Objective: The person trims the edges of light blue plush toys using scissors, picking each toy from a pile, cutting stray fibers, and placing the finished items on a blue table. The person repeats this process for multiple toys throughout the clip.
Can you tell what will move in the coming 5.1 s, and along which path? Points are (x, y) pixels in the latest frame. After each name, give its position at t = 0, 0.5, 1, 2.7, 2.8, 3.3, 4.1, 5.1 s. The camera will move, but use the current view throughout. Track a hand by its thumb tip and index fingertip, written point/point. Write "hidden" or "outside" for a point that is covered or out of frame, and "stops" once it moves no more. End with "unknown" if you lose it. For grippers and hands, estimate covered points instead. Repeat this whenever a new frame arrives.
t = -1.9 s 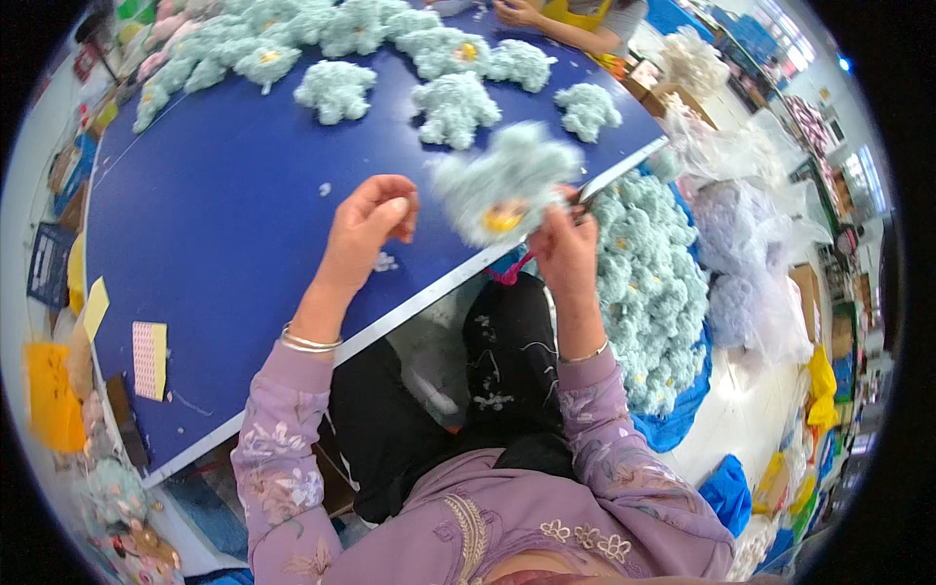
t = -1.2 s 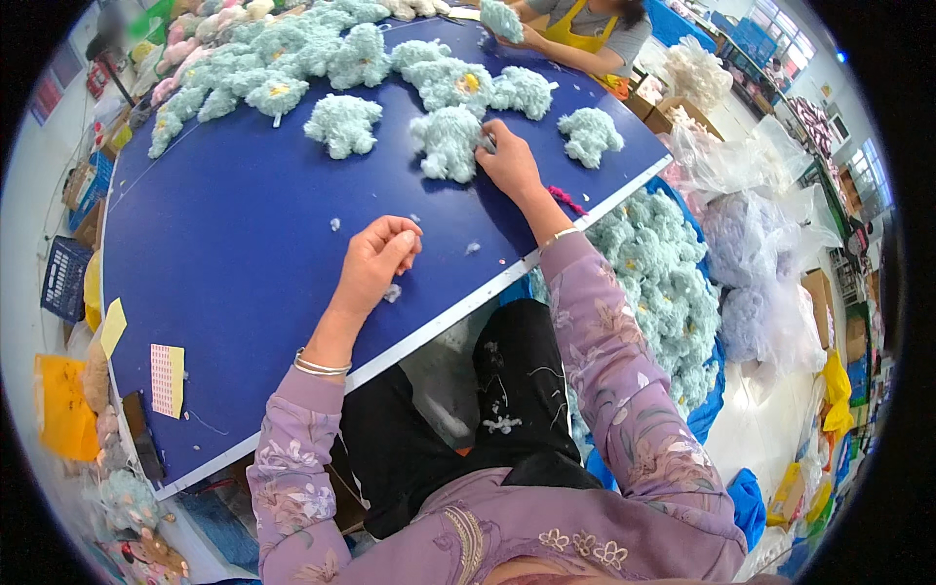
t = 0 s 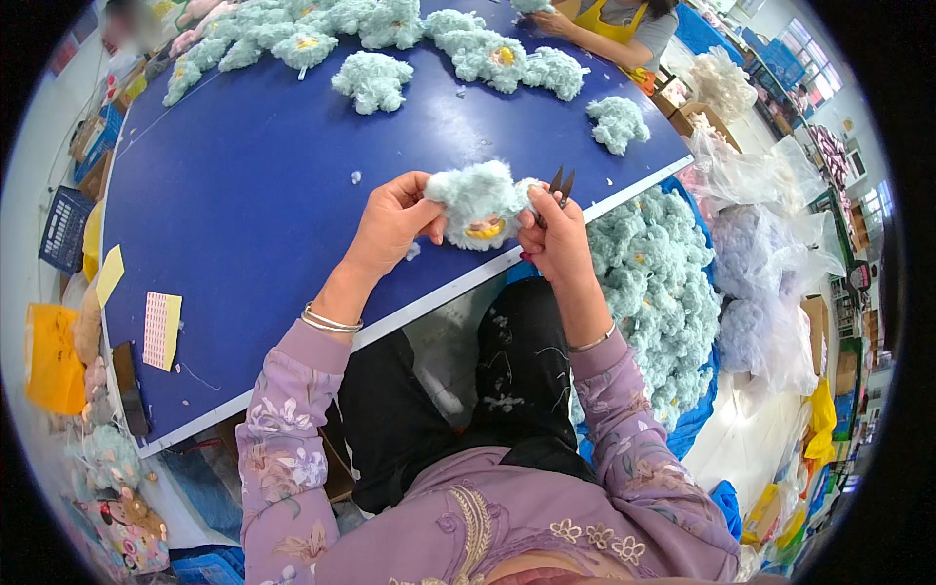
small black thread scissors with pink cord: (557, 195) (559, 200) (623, 211) (519, 182) (530, 181) (512, 188) (601, 178) (568, 182)
light blue plush doll: (480, 205) (495, 199) (594, 164) hidden hidden hidden hidden hidden
light blue plush doll: (617, 123) (617, 123) (617, 123) (462, 215) (469, 207) (470, 199) (779, 226) hidden
light blue plush doll: (373, 80) (373, 80) (373, 80) (373, 80) (373, 80) (373, 80) (368, 85) (364, 179)
left hand: (442, 199)/(449, 193) (448, 201)/(453, 194) (431, 193)/(444, 189) (441, 208)/(441, 201) (448, 211)/(444, 200) (465, 217)/(457, 186) (392, 122)/(364, 81) (383, 196)/(383, 162)
right hand: (535, 188)/(532, 195) (543, 191)/(542, 198) (638, 195)/(623, 189) (491, 188)/(477, 191) (502, 180)/(491, 178) (493, 201)/(495, 194) (584, 169)/(573, 167) (550, 179)/(544, 184)

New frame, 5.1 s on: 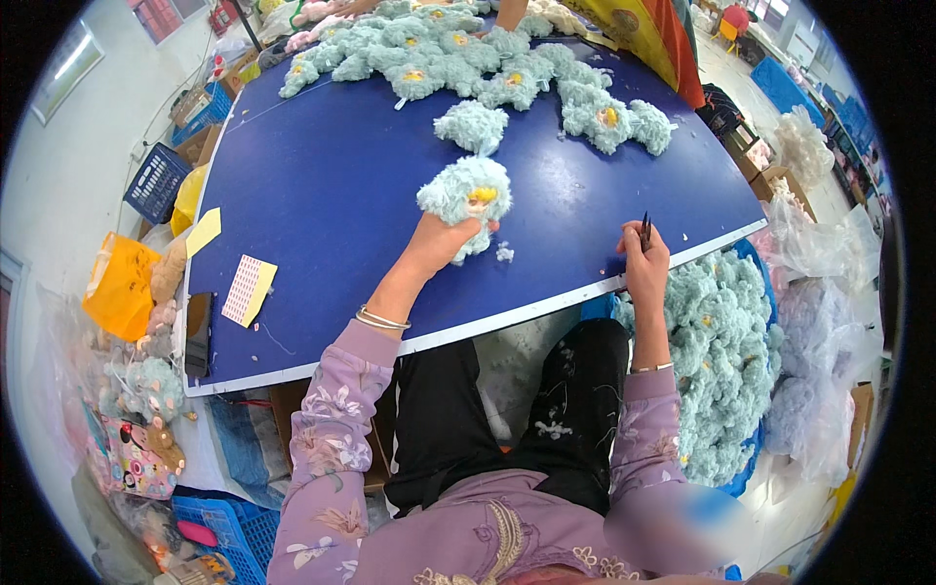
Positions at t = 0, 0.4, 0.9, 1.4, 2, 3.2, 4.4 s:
small black thread scissors with pink cord: (645, 233) (592, 239) (556, 247) (560, 252) (642, 248) (634, 271) (602, 242)
light blue plush doll: (467, 200) (486, 201) (505, 206) (525, 211) (323, 126) (397, 76) (284, 144)
left hand: (481, 218)/(484, 188) (498, 223)/(505, 214) (509, 235)/(511, 248) (523, 252)/(513, 262) (310, 150)/(305, 145) (369, 88)/(379, 76) (291, 166)/(285, 153)
right hand: (630, 227)/(624, 232) (572, 236)/(568, 239) (534, 246)/(532, 249) (534, 253)/(545, 248) (619, 245)/(618, 247) (623, 259)/(624, 266) (591, 231)/(597, 239)

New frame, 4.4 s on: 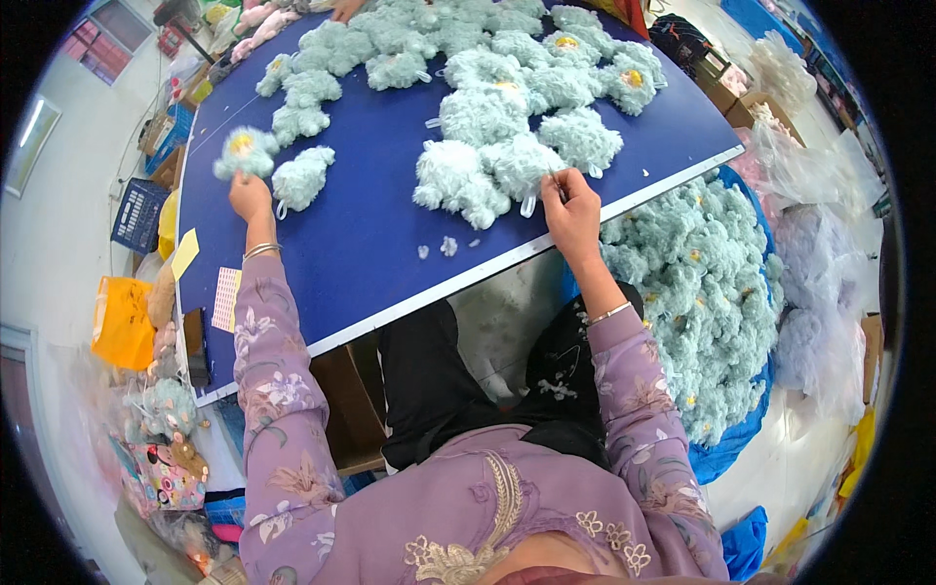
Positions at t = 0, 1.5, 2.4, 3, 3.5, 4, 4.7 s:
small black thread scissors with pink cord: (560, 190) (470, 262) (611, 207) hidden hidden hidden (578, 240)
light blue plush doll: (244, 152) (357, 159) (661, 133) hidden hidden hidden hidden
light blue plush doll: (458, 181) (431, 262) (558, 259) (531, 228) (506, 196) (491, 204) (525, 210)
left hand: (255, 170)/(248, 158) (337, 194)/(333, 171) (570, 185)/(568, 118) (563, 279)/(541, 210) (500, 199)/(509, 188) (494, 213)/(485, 191) (525, 231)/(518, 210)
right hand: (546, 180)/(554, 188) (452, 284)/(472, 233) (591, 221)/(583, 215) (569, 237)/(563, 216) (577, 216)/(572, 230) (516, 267)/(527, 234) (549, 244)/(550, 228)

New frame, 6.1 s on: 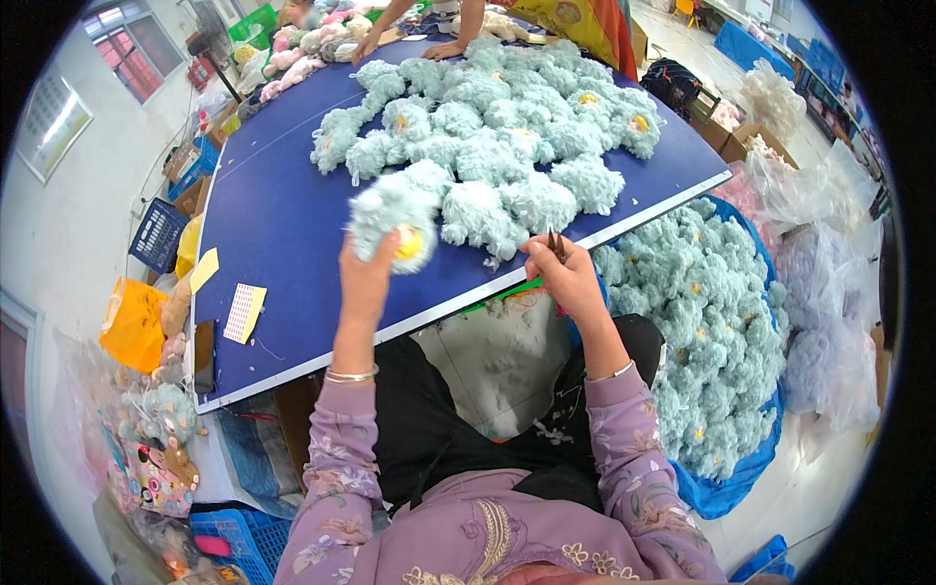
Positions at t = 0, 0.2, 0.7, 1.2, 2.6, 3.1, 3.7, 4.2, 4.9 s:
small black thread scissors with pink cord: (556, 249) (535, 264) (537, 265) (540, 261) (560, 251) (556, 252) (579, 233) (582, 235) (540, 261)
light blue plush doll: (392, 224) (482, 253) (478, 230) (487, 231) (507, 284) (475, 259) (513, 266) (524, 271) (475, 241)
left hand: (397, 235)/(386, 214) (481, 263)/(469, 239) (480, 248)/(481, 235) (483, 256)/(486, 264) (499, 274)/(494, 256) (464, 255)/(459, 243) (495, 270)/(492, 265) (498, 286)/(488, 280) (458, 262)/(464, 255)
right hand: (533, 247)/(525, 252) (512, 265)/(521, 255) (509, 267)/(525, 242) (515, 264)/(531, 235) (541, 238)/(521, 252) (531, 255)/(528, 255) (554, 235)/(549, 239) (558, 232)/(556, 239) (517, 264)/(526, 245)

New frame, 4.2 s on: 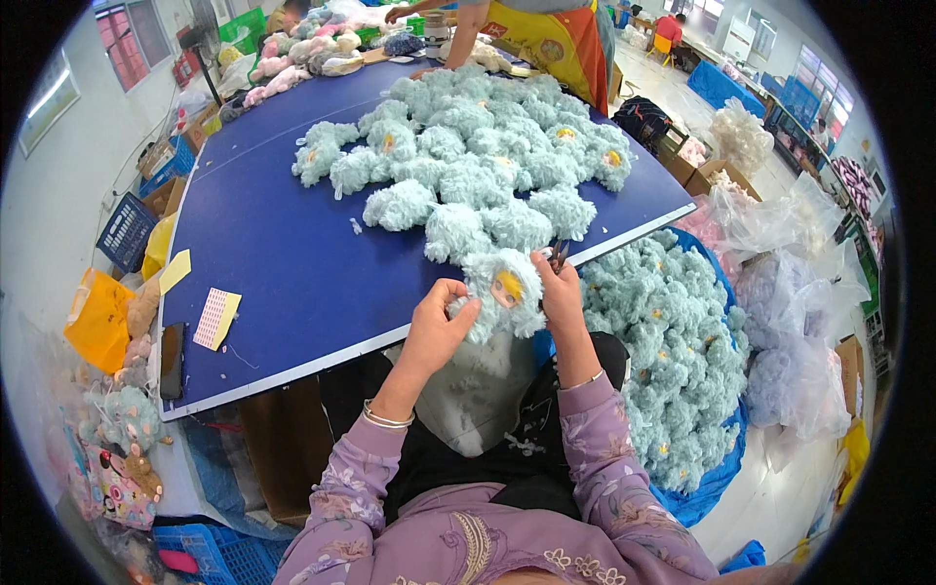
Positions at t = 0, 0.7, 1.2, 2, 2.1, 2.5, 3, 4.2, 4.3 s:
small black thread scissors with pink cord: (557, 259) (519, 281) (551, 259) (620, 250) (635, 246) (628, 265) (585, 256) (635, 258) (636, 253)
light blue plush doll: (502, 291) (457, 259) (499, 248) (561, 235) (573, 229) (577, 255) (523, 252) (586, 228) (589, 226)
left hand: (479, 303)/(468, 298) (442, 278)/(447, 272) (474, 275)/(464, 258) (462, 132)/(460, 31) (416, 99)/(402, 21) (398, 184)/(393, 177) (518, 34)/(499, 29) (566, 261)/(561, 222) (568, 260)/(563, 221)
right hand: (536, 255)/(532, 262) (497, 283)/(506, 266) (521, 252)/(530, 254) (595, 240)/(600, 241) (613, 238)/(615, 239) (607, 254)/(609, 258) (558, 250)/(564, 253) (620, 243)/(615, 234) (618, 238)/(613, 230)

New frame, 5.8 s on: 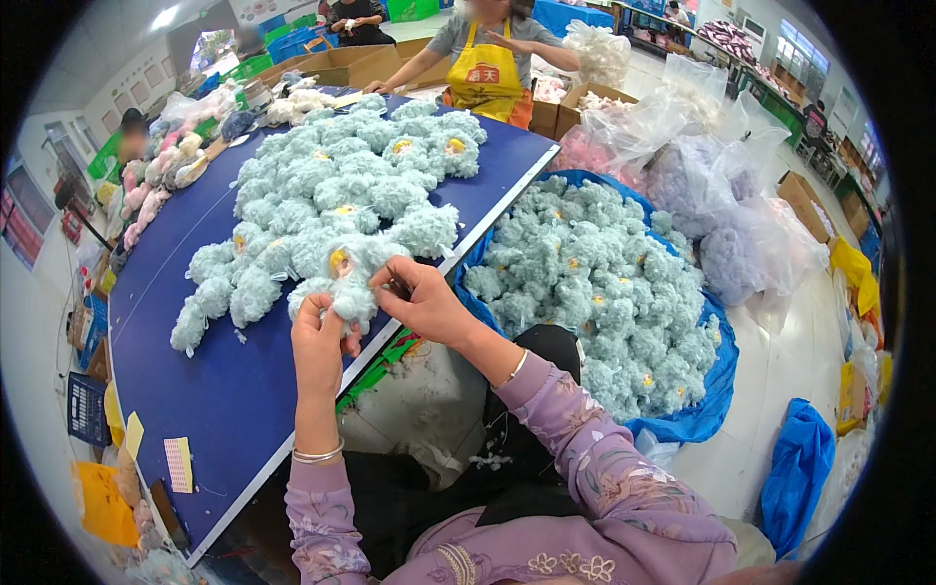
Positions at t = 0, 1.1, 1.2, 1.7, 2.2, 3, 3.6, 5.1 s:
small black thread scissors with pink cord: (396, 285) (400, 301) (403, 297) (420, 273) (533, 222) (391, 288) (416, 271) (472, 225)
light blue plush doll: (345, 278) (352, 286) (354, 287) (364, 287) (600, 119) hidden hidden hidden
light blue plush doll: (304, 298) (304, 298) (304, 298) (304, 298) (336, 306) (333, 299) (379, 324) (690, 147)
left hand: (342, 300)/(336, 303) (364, 310)/(349, 314) (360, 306)/(347, 309) (354, 303)/(363, 294) (326, 309)/(308, 276) (339, 314)/(349, 292) (356, 337)/(355, 320) (382, 290)/(369, 256)
right hand: (378, 294)/(381, 288) (374, 311)/(385, 294) (376, 305)/(386, 292) (391, 281)/(383, 282) (550, 192)/(506, 186) (367, 302)/(371, 284) (390, 301)/(385, 286) (459, 214)/(444, 217)

